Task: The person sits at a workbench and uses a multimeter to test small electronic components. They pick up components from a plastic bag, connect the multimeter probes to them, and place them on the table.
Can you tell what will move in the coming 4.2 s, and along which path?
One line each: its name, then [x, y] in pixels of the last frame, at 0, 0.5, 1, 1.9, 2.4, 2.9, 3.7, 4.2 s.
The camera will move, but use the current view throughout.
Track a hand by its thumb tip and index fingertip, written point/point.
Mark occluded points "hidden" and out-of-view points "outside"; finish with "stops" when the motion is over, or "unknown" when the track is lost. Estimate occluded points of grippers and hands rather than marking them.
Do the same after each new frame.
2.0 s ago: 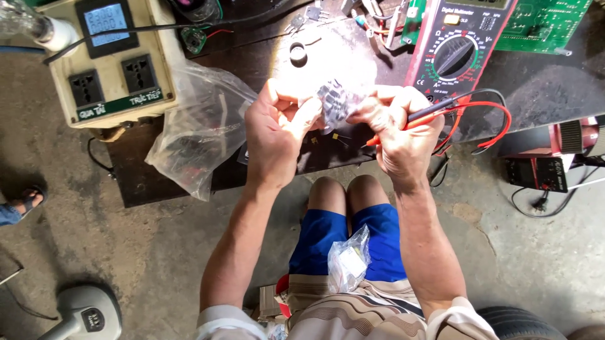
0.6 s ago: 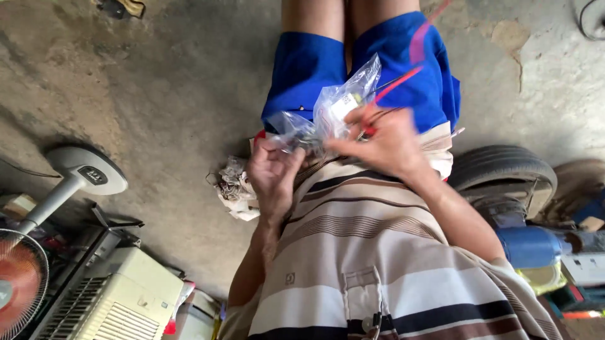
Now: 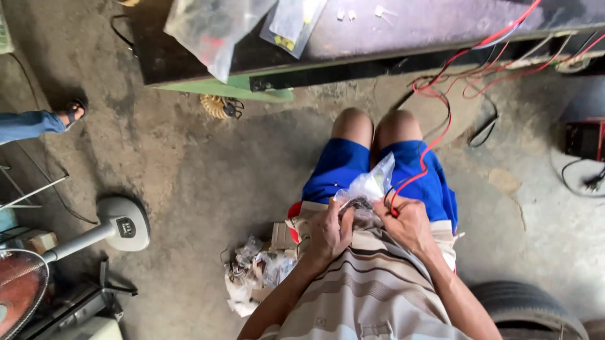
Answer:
red and black multimeter probes: [392, 212] [398, 221] [425, 210] [391, 97] [384, 82] [393, 97] [409, 125] [421, 220]
small crumpled clear bag with white label: [371, 184] [372, 197] [375, 198] hidden hidden hidden hidden hidden
large clear plastic bag of parts: [216, 24] [216, 24] [216, 24] [216, 24] [216, 24] outside outside [221, 1]
left hand: [352, 207]/[345, 208] [372, 227]/[360, 217] [363, 216]/[356, 216] [280, 27]/[267, 26] [270, 52]/[257, 32] [177, 30]/[165, 12] [297, 41]/[265, 18] [290, 52]/[277, 24]
right hand: [377, 206]/[383, 218] [376, 210]/[379, 225] [400, 199]/[404, 222] [371, 88]/[369, 109] [364, 83]/[362, 89] [376, 68]/[373, 73] [386, 114]/[384, 123] [401, 208]/[392, 219]

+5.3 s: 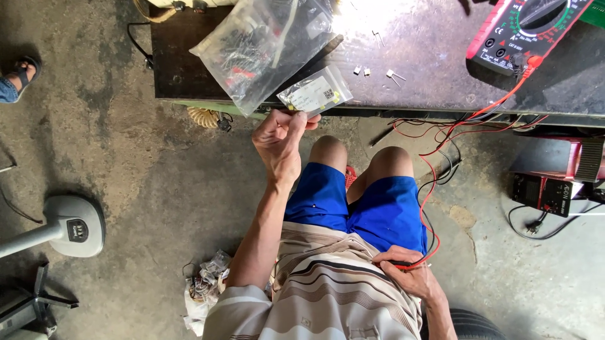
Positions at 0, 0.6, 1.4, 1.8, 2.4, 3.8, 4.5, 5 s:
red and black multimeter probes: [401, 265] [400, 265] [405, 259] [403, 267] [413, 259] [444, 249] [433, 249] [431, 245]
labelled zip bag of yellow capacitors: [317, 93] [316, 82] [327, 76] [313, 64] hidden [313, 66] stops
small yellow short-legged capacitor: [356, 71] [356, 71] [356, 71] [356, 71] hidden [409, 239] stops
left hand: [302, 114]/[302, 130] [296, 105]/[298, 122] [318, 117]/[312, 116] [330, 108]/[312, 84] [366, 70]/[353, 70] [407, 240]/[410, 233] stops
right hand: [382, 261]/[373, 263] [383, 263]/[371, 262] [387, 253]/[385, 258] [383, 262]/[376, 262] [400, 253]/[394, 257] [457, 239]/[437, 237] [442, 241]/[425, 239] [444, 238]/[427, 238]

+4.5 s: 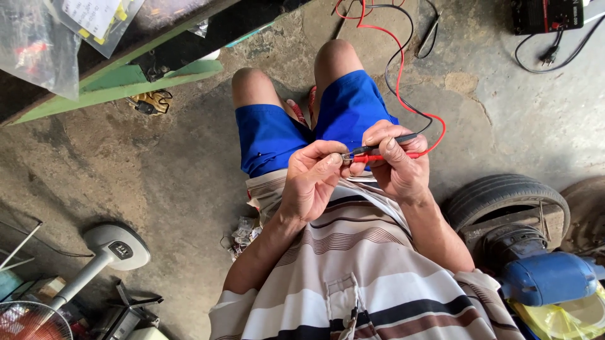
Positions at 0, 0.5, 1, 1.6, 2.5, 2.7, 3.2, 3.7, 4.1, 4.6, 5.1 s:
red and black multimeter probes: [383, 151] [380, 148] [382, 149] [376, 145] [374, 138] [375, 137] [365, 135] [365, 143] [365, 144] [367, 143] [369, 138]
small yellow short-legged capacitor: [344, 158] [345, 157] [345, 156] [285, 98] outside stops
small yellow long-legged capacitor: outside outside outside outside hidden hidden [326, 140] [332, 153] [332, 156] [333, 153] [331, 149]
left hand: [338, 158]/[346, 150] [343, 157]/[349, 149] [335, 150]/[340, 145] outside [221, 4]/[225, 10] [285, 91]/[286, 83] [325, 146]/[320, 135] [331, 153]/[325, 142] [333, 155]/[326, 144] [330, 155]/[323, 147] [325, 150]/[320, 144]
right hand: [388, 138]/[373, 143] [390, 134]/[375, 141] [389, 139]/[373, 141] [383, 134]/[369, 141] [376, 128]/[362, 133] [377, 126]/[364, 131] [373, 123]/[358, 127] [370, 128]/[356, 136] [370, 131]/[355, 138] [370, 132]/[354, 136] [376, 126]/[359, 131]

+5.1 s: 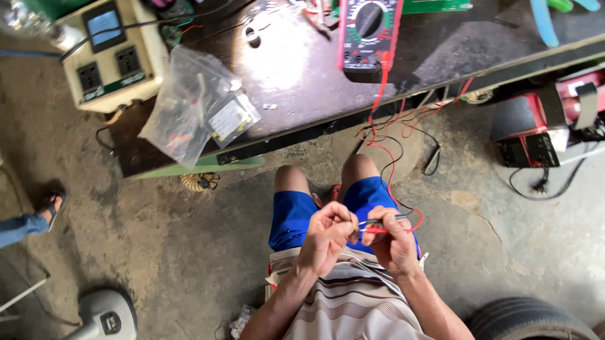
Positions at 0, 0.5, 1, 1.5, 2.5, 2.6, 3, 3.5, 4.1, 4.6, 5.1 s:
small yellow long-legged capacitor: [354, 226] [294, 111] stops
small yellow long-legged capacitor: hidden hidden hidden hidden [352, 205] [353, 211] [354, 221] [344, 219] [358, 234] stops
left hand: [350, 225]/[346, 220] [282, 110]/[286, 107] [268, 75]/[271, 78] [259, 80]/[251, 71] [342, 208]/[345, 201] [346, 215]/[347, 208] [352, 221]/[346, 223] [340, 221]/[327, 215] [354, 234]/[344, 224] stops
right hand: [389, 216]/[376, 219] [394, 211]/[383, 212] [390, 212]/[382, 215] [389, 214]/[380, 216] [362, 218]/[358, 211] [357, 222]/[355, 213] [357, 222]/[356, 221] [387, 218]/[382, 220] [384, 221]/[372, 227] [386, 218]/[372, 224] [384, 220]/[372, 222]

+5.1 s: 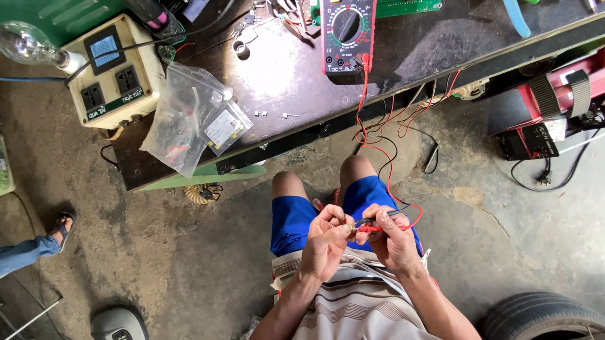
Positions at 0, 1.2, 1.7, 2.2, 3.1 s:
red and black multimeter probes: [378, 223] [374, 218] [372, 212] [368, 211] [366, 208]
small yellow long-legged capacitor: [352, 227] [268, 96] stops
left hand: [351, 228]/[342, 221] [270, 121]/[269, 108] [303, 138]/[293, 118] [347, 35]/[344, 19] [349, 26]/[335, 38]
right hand: [380, 214]/[369, 217] [372, 210]/[364, 211] [365, 204]/[358, 206] [363, 203]/[357, 212] [363, 201]/[357, 211]

